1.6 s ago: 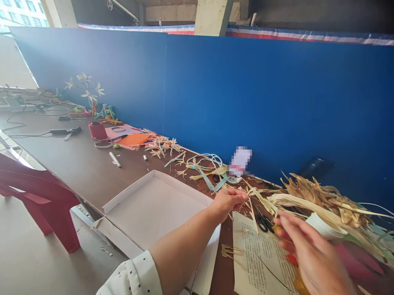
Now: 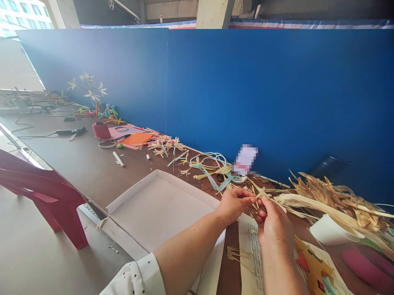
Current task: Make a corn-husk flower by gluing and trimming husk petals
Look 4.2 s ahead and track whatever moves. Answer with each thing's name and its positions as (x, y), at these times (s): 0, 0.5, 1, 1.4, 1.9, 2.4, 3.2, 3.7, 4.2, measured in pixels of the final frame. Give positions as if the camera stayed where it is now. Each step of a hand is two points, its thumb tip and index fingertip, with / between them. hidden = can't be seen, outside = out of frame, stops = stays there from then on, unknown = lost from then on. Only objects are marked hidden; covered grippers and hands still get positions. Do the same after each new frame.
left hand: (261, 198)/(255, 198) (259, 199)/(256, 198) (259, 198)/(255, 199) (260, 198)/(256, 200) (256, 200)/(256, 201) (254, 200)/(255, 201) (253, 200)/(254, 200) (255, 199)/(255, 200) (256, 194)/(252, 195)
right hand: (261, 195)/(262, 197) (263, 195)/(263, 198) (263, 197)/(262, 199) (263, 197)/(262, 200) (262, 197)/(262, 200) (263, 195)/(260, 199) (270, 196)/(260, 199) (267, 198)/(262, 199) (252, 199)/(252, 197)

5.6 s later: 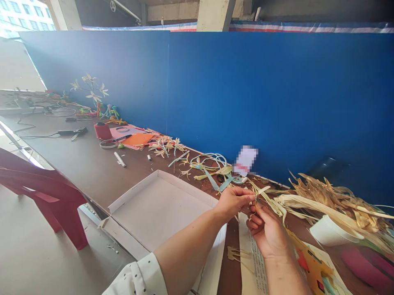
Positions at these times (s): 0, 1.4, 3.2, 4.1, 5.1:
corn-husk flower sprig: (259, 194) (252, 187) (255, 191) (260, 199) (264, 198)
left hand: (261, 196)/(257, 196) (249, 186)/(246, 187) (254, 192)/(249, 193) (259, 205)/(259, 206) (264, 204)/(260, 202)
right hand: (255, 203)/(255, 203) (270, 203)/(272, 201) (261, 216)/(260, 218) (273, 208)/(272, 205) (269, 202)/(267, 202)

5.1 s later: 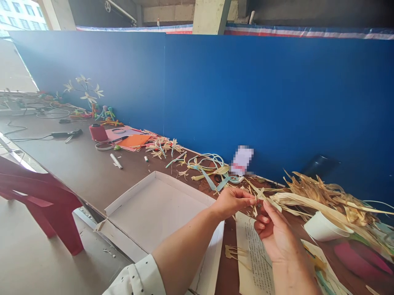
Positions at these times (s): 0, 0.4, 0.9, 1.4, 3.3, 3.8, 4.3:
left hand: (260, 202)/(256, 200) (260, 201)/(256, 201) (260, 202)/(257, 201) (260, 202)/(256, 200) (262, 200)/(256, 202) (257, 196)/(254, 200) (255, 194)/(251, 196)

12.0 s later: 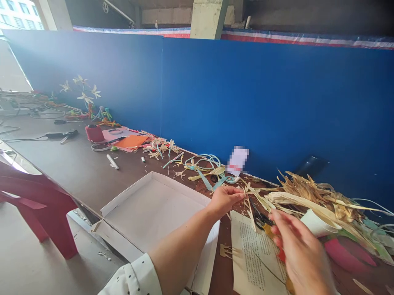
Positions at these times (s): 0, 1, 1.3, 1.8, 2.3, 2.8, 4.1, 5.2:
right hand: (275, 216)/(276, 213) (252, 191)/(252, 192) (251, 190)/(252, 192) (249, 191)/(251, 192) (251, 191)/(252, 193) (250, 191)/(253, 193) (250, 191)/(252, 193) (256, 191)/(256, 191)

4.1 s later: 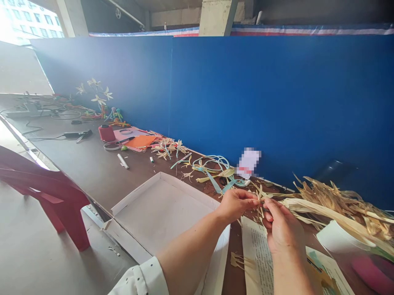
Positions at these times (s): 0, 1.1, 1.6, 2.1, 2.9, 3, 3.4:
right hand: (264, 198)/(265, 199) (271, 197)/(270, 197) (264, 198)/(265, 198) (264, 198)/(265, 201) (265, 198)/(265, 200) (266, 198)/(265, 200) (289, 212)/(289, 210)

